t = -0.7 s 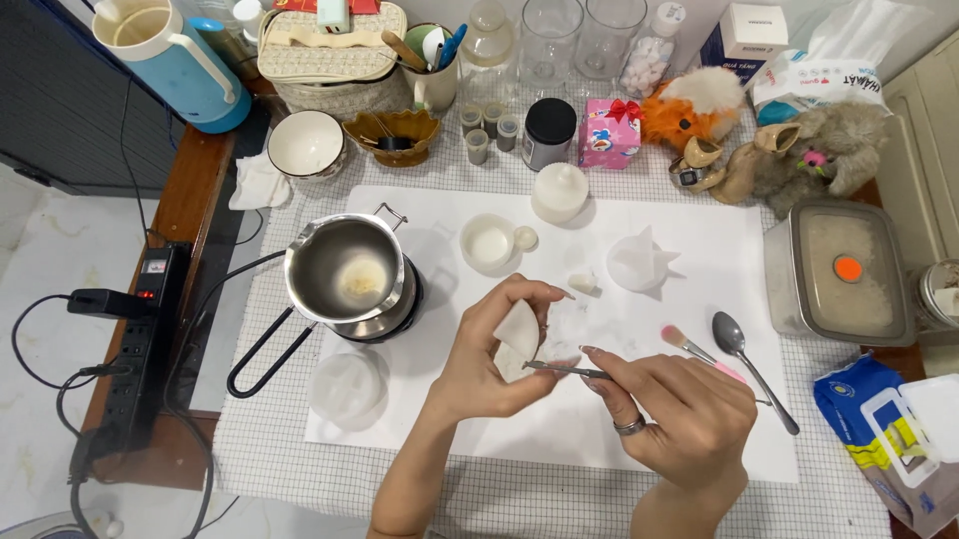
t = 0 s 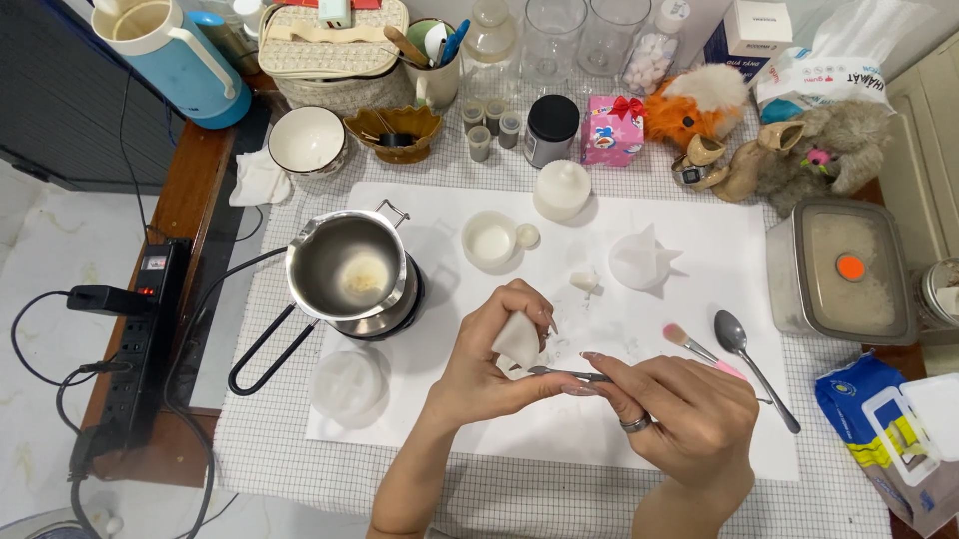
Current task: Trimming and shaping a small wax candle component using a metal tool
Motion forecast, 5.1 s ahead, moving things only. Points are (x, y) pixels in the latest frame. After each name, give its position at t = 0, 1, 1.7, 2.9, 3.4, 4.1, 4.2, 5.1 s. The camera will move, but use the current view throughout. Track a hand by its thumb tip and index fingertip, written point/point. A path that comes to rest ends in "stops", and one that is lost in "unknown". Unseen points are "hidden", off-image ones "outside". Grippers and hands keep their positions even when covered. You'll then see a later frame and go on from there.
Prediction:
thin metal carving tool: (575, 374) (586, 349) (576, 374) (585, 369) (591, 367) (582, 374) (580, 375) (575, 370)
left hand: (583, 390)/(541, 328) (584, 383)/(541, 340) (591, 390)/(549, 342) (597, 404)/(544, 339) (564, 338)/(531, 327) (578, 410)/(556, 329) (584, 411)/(561, 335) (586, 374)/(563, 352)
right hand: (600, 376)/(598, 359) (600, 350)/(606, 333) (601, 368)/(597, 357) (609, 371)/(606, 348) (598, 371)/(612, 352) (604, 371)/(603, 356) (603, 373)/(602, 359) (621, 360)/(597, 349)

